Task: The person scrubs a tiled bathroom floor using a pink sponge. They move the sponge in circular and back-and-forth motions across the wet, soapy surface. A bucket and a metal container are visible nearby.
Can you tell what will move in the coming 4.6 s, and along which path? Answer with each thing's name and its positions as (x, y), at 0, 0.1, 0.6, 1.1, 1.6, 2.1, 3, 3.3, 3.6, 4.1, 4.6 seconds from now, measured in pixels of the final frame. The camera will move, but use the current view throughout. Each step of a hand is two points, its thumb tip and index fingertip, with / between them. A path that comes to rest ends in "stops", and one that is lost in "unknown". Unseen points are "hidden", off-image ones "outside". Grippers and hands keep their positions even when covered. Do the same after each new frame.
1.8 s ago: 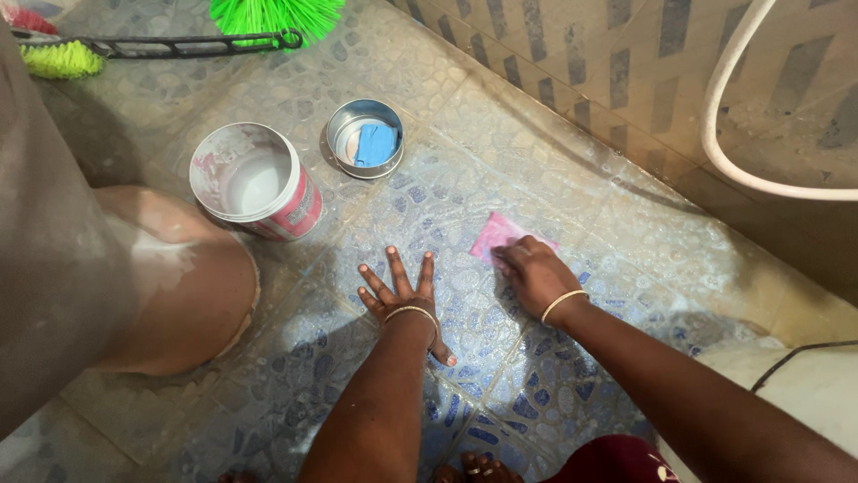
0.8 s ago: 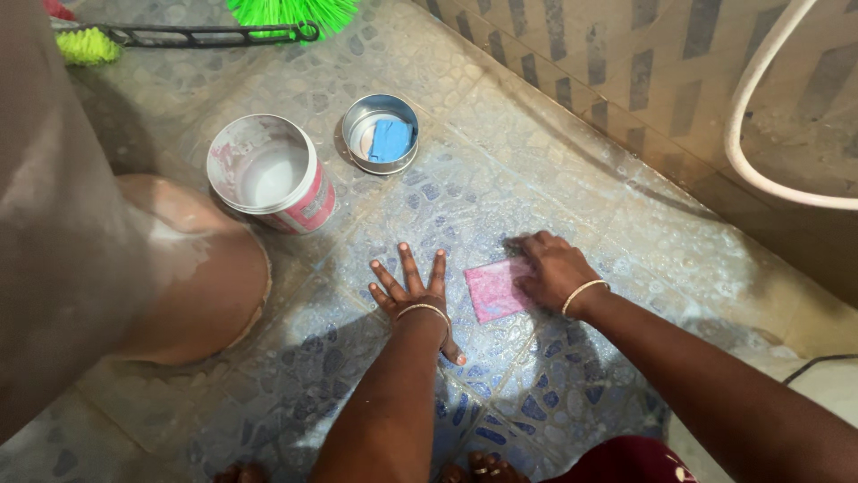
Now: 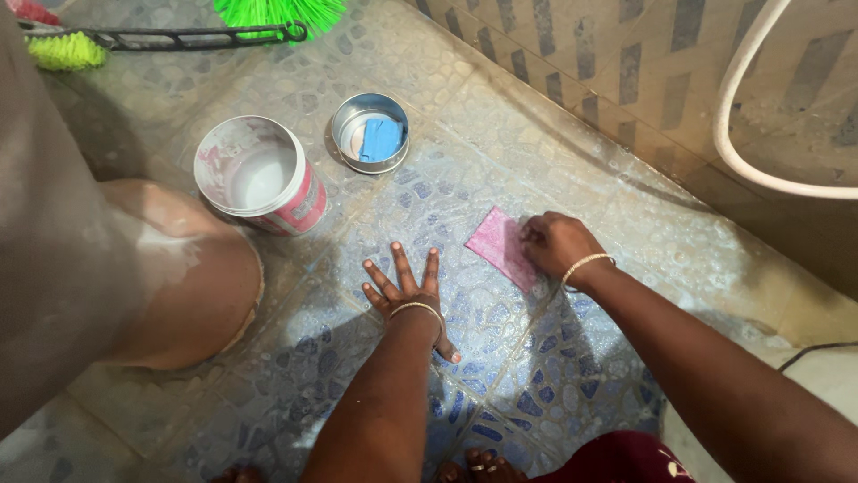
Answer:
pink sponge: (504, 247) (505, 247) (543, 244) (504, 277) (466, 331) (554, 257) (569, 230) (482, 274) (489, 268) (532, 237) (531, 240)
right hand: (530, 250)/(529, 236) (520, 243)/(517, 226) (547, 269)/(550, 259) (501, 316)/(499, 293) (463, 336)/(475, 347) (573, 250)/(567, 233) (582, 246)/(587, 224) (489, 324)/(471, 300) (494, 315)/(477, 290) (517, 268)/(524, 259) (530, 280)/(531, 261)

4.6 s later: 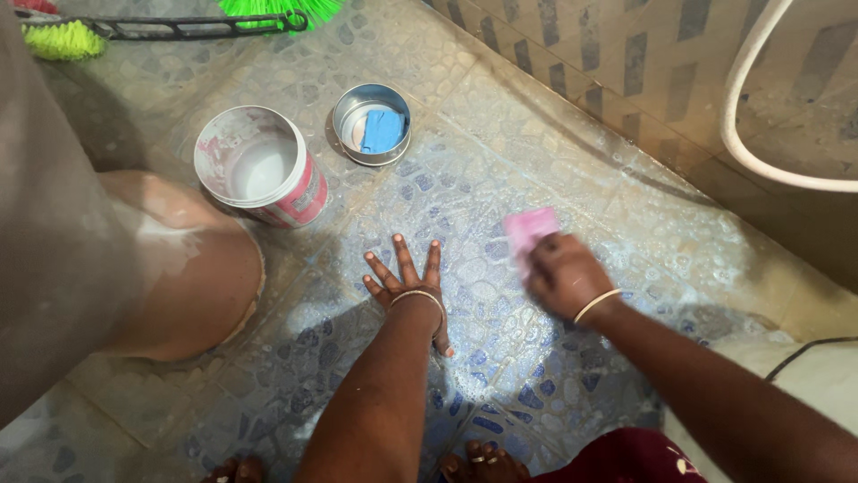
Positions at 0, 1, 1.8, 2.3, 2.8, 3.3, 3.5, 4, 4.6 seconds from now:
pink sponge: (532, 235) (471, 312) (554, 241) (474, 332) (551, 241) (505, 278) (469, 314) (504, 268) (576, 239)
right hand: (531, 274)/(532, 256) (485, 351)/(466, 320) (550, 262)/(556, 250) (487, 376)/(464, 345) (557, 259)/(554, 242) (504, 295)/(510, 293) (473, 347)/(463, 323) (513, 292)/(503, 272) (575, 259)/(579, 240)

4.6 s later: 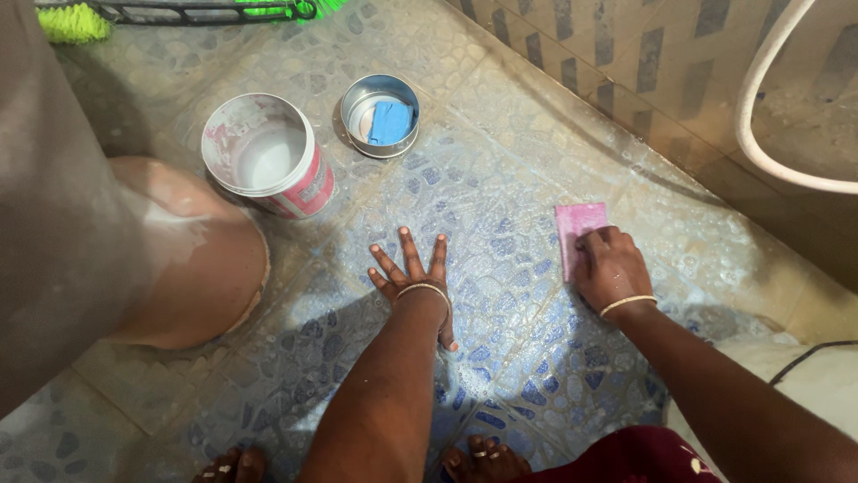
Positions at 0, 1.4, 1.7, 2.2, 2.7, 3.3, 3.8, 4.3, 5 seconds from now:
pink sponge: (581, 236) (567, 230) (523, 240) (525, 276) (553, 275) (591, 211) (489, 303) (620, 248) (639, 289)
right hand: (579, 256)/(583, 237) (568, 251)/(568, 232) (525, 267)/(520, 248) (527, 301)/(521, 288) (551, 299)/(552, 292) (538, 244)/(577, 197) (474, 382)/(477, 302) (560, 274)/(614, 235) (576, 311)/(633, 279)

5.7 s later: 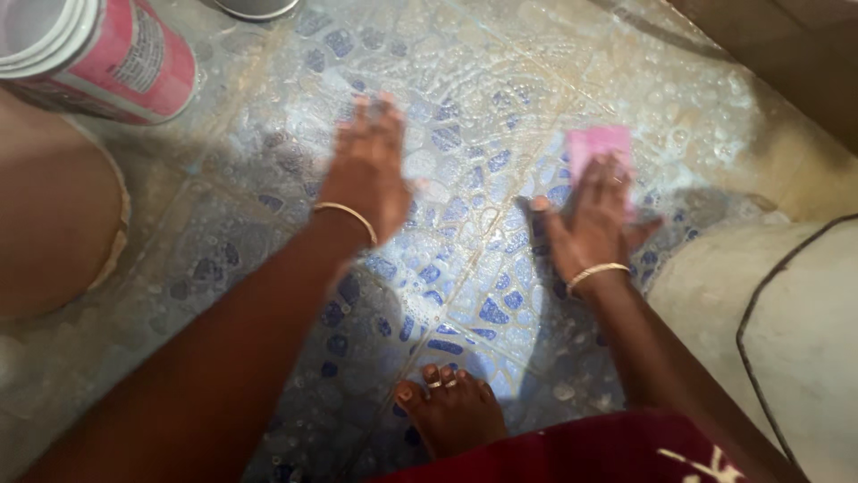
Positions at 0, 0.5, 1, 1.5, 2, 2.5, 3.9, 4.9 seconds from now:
pink sponge: (601, 169) (488, 227) (521, 251) (494, 163) (507, 245) (537, 150) (566, 178) (536, 228)
left hand: (422, 179)/(396, 108) (438, 253)/(443, 192) (399, 196)/(374, 138) (422, 156)/(374, 109) (464, 358)/(479, 274) (406, 171)/(344, 104) (375, 193)/(319, 118) (391, 238)/(341, 168)
right hand: (534, 197)/(601, 152) (427, 305)/(470, 224) (447, 320)/(502, 242) (433, 231)/(465, 162) (449, 322)/(493, 238) (462, 200)/(524, 136) (495, 218)/(556, 162) (458, 287)/(515, 215)

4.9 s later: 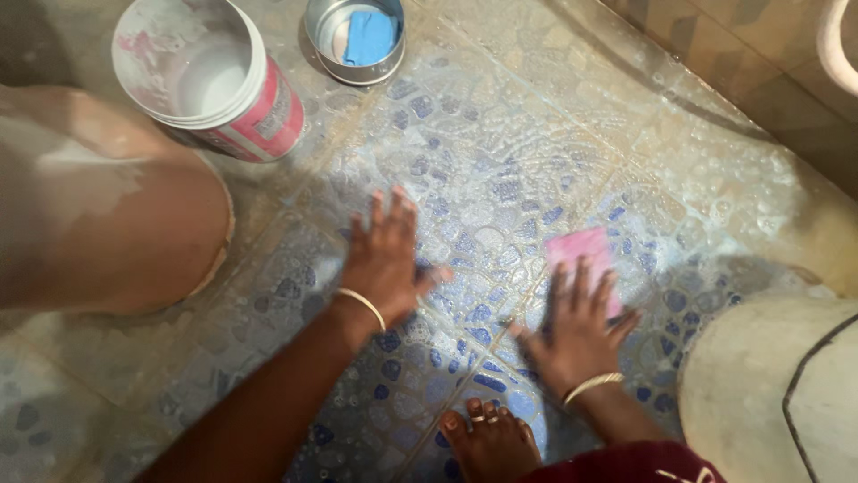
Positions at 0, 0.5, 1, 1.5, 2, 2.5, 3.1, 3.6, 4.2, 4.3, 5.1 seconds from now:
pink sponge: (583, 270) (523, 203) (497, 292) (427, 193) (628, 145) (398, 137) (450, 272) (358, 152) (520, 232) (498, 248) (531, 182)
left hand: (447, 269)/(406, 202) (456, 219)/(409, 167) (494, 308)/(463, 236) (438, 212)/(392, 156) (402, 200)/(333, 155) (396, 194)/(336, 157) (420, 229)/(358, 185) (408, 226)/(341, 176) (474, 294)/(426, 222) (486, 311)/(449, 235) (481, 272)/(446, 200)
right hand: (505, 320)/(562, 256) (472, 262)/(507, 198) (450, 391)/(475, 321) (395, 280)/(392, 219) (558, 164)/(614, 126) (378, 216)/(375, 141) (407, 373)/(413, 274) (368, 231)/(350, 170) (473, 298)/(514, 224) (464, 329)/(484, 247) (481, 244)/(514, 178)

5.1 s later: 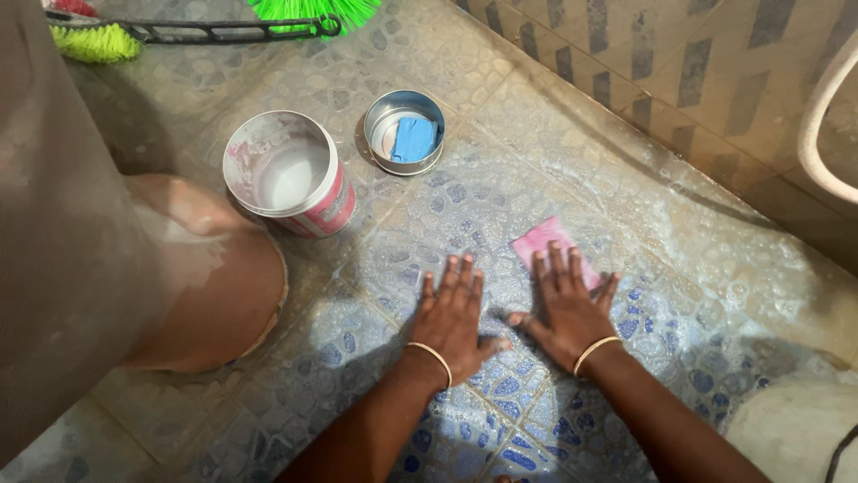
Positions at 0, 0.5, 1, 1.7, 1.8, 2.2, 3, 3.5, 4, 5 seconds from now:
pink sponge: (554, 255) (539, 345) (576, 278) (590, 315) (538, 329) (526, 263) (562, 290) (532, 287) (606, 302) (655, 283)
left hand: (508, 338)/(475, 269) (469, 410)/(456, 331) (482, 307)/(443, 243) (448, 308)/(402, 253) (464, 316)/(420, 258) (474, 315)/(435, 258) (459, 316)/(419, 253) (520, 358)/(483, 282) (418, 299)/(372, 246) (426, 285)/(379, 241)
right hand: (507, 311)/(538, 251) (507, 422)/(525, 344) (523, 325)/(561, 268) (529, 368)/(574, 302) (482, 401)/(516, 320) (482, 320)/(511, 258) (511, 337)/(558, 284) (491, 346)/(517, 279) (548, 339)/(591, 287) (594, 292)/(645, 262)

